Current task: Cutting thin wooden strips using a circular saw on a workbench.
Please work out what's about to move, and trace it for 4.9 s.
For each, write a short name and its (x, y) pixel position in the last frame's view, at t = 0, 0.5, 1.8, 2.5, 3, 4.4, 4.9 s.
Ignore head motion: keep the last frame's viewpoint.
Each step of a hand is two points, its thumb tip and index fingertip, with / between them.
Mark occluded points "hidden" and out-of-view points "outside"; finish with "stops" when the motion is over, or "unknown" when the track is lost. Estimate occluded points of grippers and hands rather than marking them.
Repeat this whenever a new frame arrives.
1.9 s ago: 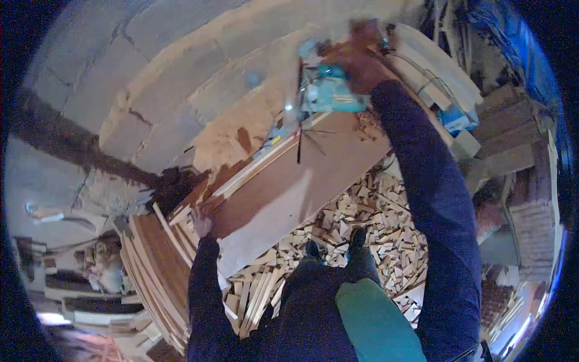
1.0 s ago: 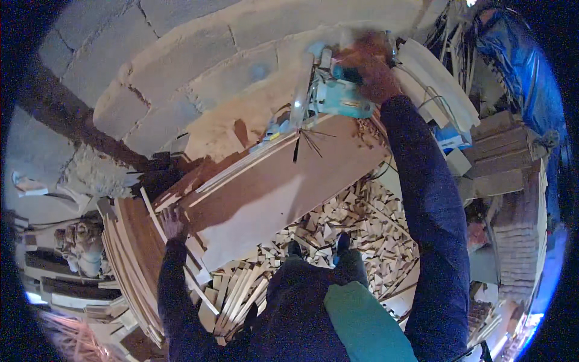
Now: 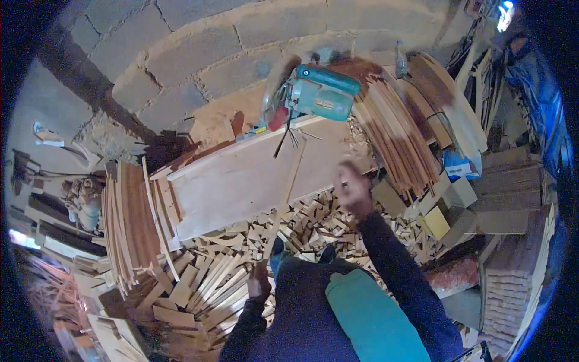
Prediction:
thin wooden strip: (286, 199) (318, 201) (386, 123) hidden hidden hidden hidden
thin wooden strip: (155, 222) (155, 222) (155, 222) (157, 225) (152, 217) (235, 155) (234, 154)
left hand: (265, 271)/(264, 266) (298, 268)/(296, 261) (277, 292)/(271, 285) (175, 242)/(164, 239) (166, 238)/(160, 233) (217, 169)/(211, 163) (221, 165)/(213, 155)
right hand: (336, 183)/(336, 173) (337, 242)/(338, 239) (392, 140)/(395, 128) (338, 212)/(335, 200) (349, 221)/(348, 210) (364, 209)/(363, 203) (363, 215)/(363, 208)

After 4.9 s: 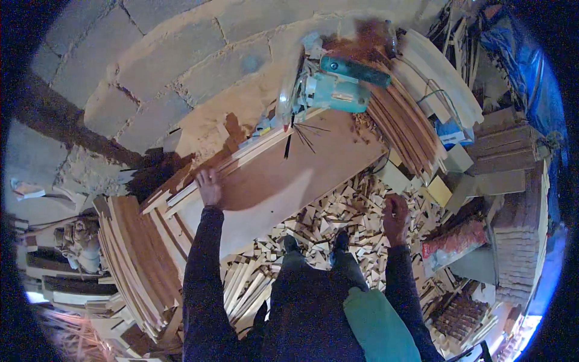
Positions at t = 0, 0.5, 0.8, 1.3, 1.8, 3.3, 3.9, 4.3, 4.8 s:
teal miter saw: (333, 87) (333, 87) (325, 85) (325, 87) (323, 86) (325, 113) (326, 93) stops
thin wooden strip: (237, 162) (235, 160) (236, 160) (236, 160) (235, 162) (235, 164) (228, 168) (225, 172) (224, 172)
left hand: (223, 176)/(212, 167) (239, 167)/(232, 153) (243, 166)/(238, 156) (244, 169)/(241, 154) (251, 163)/(254, 150) (253, 163)/(255, 152) (256, 155)/(256, 149) (239, 166)/(232, 157) (197, 203)/(191, 193)
right hand: (389, 203)/(389, 196) (386, 97)/(386, 85) (346, 68)/(347, 53) (326, 70)/(330, 60) (323, 68)/(330, 57) (317, 138)/(336, 118) (342, 86)/(328, 60) (346, 75)/(331, 55) (344, 71)/(324, 53)

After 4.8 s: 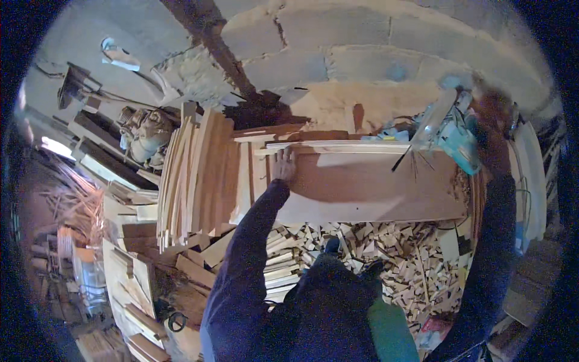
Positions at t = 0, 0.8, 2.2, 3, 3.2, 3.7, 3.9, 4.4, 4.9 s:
thin wooden strip: (330, 149) (328, 149) (241, 209) (302, 191) stops
left hand: (289, 162)/(289, 149) (265, 161)/(267, 148) (306, 257)/(308, 253) (285, 194)/(287, 185) (287, 199)/(287, 188) (300, 202)/(303, 192) (324, 234)/(327, 228) (305, 205)/(310, 191) (319, 208)/(323, 200)
right hand: (479, 131)/(473, 107) (480, 141)/(476, 117) (478, 133)/(481, 111) (480, 143)/(482, 123) (484, 138)/(486, 117) (484, 135)/(488, 115) (481, 134)/(484, 112) stops

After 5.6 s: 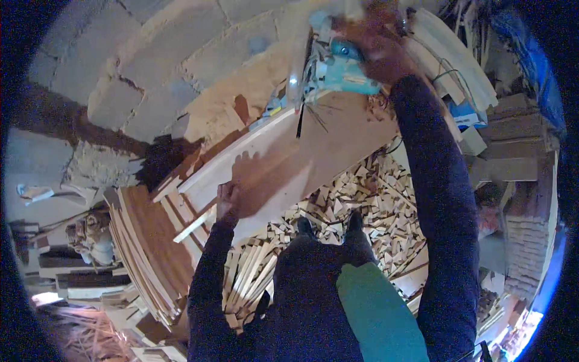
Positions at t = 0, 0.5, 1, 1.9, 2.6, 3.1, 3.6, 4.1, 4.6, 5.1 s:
thin wooden strip: (233, 194) (246, 163) (250, 169) (235, 158) stops
left hand: (240, 196)/(238, 188) (254, 168)/(256, 153) (265, 167)/(266, 153) (248, 155)/(249, 143) (247, 150)/(246, 142) (258, 146)/(250, 136) (256, 146)/(253, 139) (267, 141)/(258, 129) stops
right hand: (363, 60)/(347, 35) (361, 59)/(340, 36) (364, 63)/(352, 39) (364, 59)/(345, 33) (363, 63)/(350, 37) (365, 63)/(349, 39) (365, 60)/(349, 36) (363, 59)/(349, 36) (355, 62)/(339, 33) (340, 60)/(339, 42)

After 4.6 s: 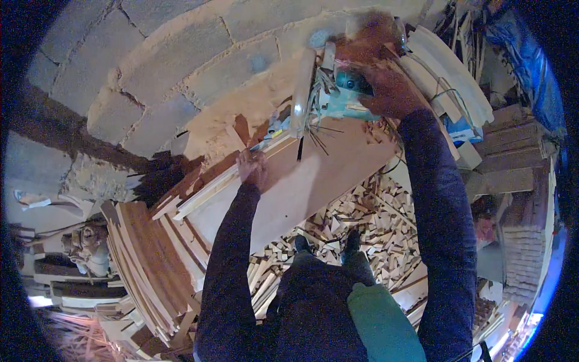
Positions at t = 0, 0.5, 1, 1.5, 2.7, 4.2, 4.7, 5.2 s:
teal miter saw: (340, 94) (336, 96) (334, 102) (337, 113) (342, 95) stops
thin wooden strip: (235, 175) (236, 176) (236, 175) (237, 174) (237, 173) (424, 141) (394, 122) (387, 118)
left hand: (263, 162)/(260, 154) (265, 162)/(261, 152) (264, 169)/(264, 154) (266, 165)/(262, 152) (188, 208)/(185, 198) (330, 274)/(332, 260) (307, 305)/(304, 299) (299, 314)/(297, 308)
right hand: (360, 89)/(345, 60) (345, 88)/(344, 69) (341, 106)/(349, 83) (335, 138)/(349, 112) (365, 88)/(349, 68) (453, 192)/(454, 185) (407, 141)/(407, 126) (400, 132)/(402, 123)

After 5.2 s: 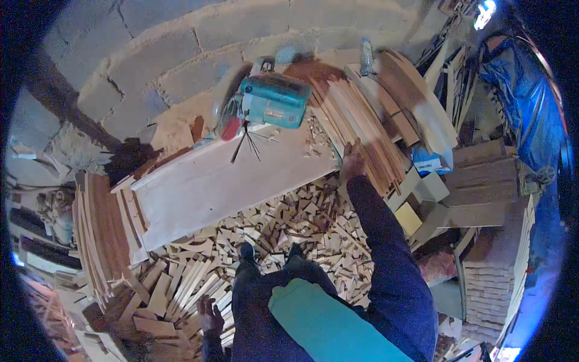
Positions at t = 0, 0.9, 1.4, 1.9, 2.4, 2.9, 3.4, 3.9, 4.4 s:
left hand: (216, 308)/(214, 302) (211, 301)/(211, 295) (218, 299)/(218, 295) (221, 296)/(220, 292) (166, 271)/(161, 264) (88, 273)/(82, 271) (100, 262)/(87, 263) (99, 262)/(90, 265) (96, 261)/(85, 262)
right hand: (348, 151)/(352, 142) (332, 180)/(330, 175) (336, 136)/(334, 139) (297, 254)/(289, 250) outside (138, 255)/(131, 248) (248, 230)/(250, 229) (244, 232)/(245, 233) (242, 242)/(246, 241)

